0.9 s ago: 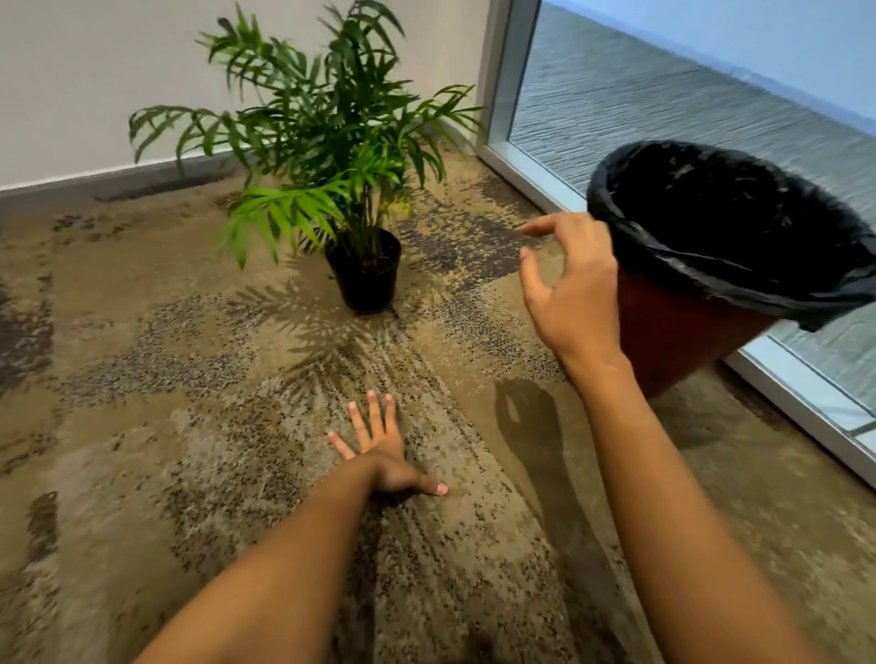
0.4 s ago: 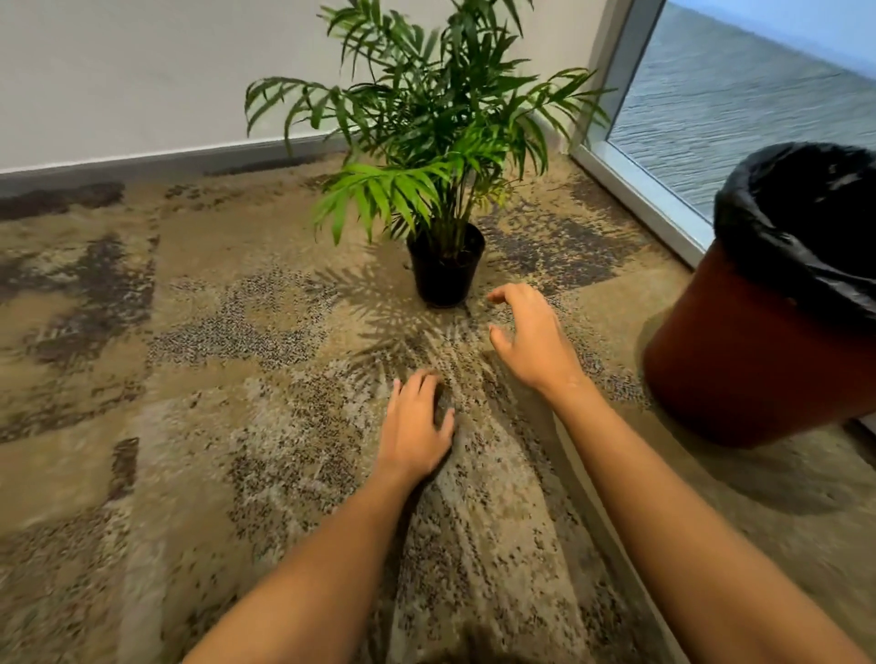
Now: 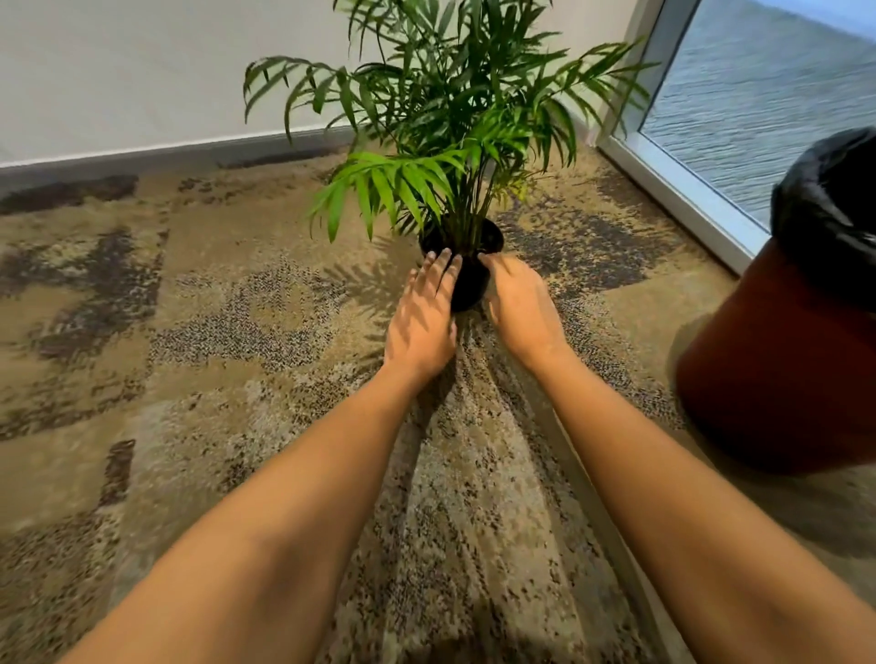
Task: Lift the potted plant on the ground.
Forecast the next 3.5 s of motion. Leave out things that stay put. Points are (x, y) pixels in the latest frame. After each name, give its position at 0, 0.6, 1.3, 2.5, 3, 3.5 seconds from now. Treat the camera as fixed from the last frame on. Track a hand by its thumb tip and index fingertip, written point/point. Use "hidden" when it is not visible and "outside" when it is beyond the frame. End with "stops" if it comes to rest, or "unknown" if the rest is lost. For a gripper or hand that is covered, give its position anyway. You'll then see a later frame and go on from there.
green palm plant in a black pot: (463, 157) (460, 162) (427, 171) outside outside outside
left hand: (452, 310)/(446, 249) (439, 274)/(448, 261) (409, 299)/(420, 290) outside unknown
right hand: (496, 289)/(488, 251) (480, 279)/(475, 264) (454, 297)/(444, 285) outside unknown

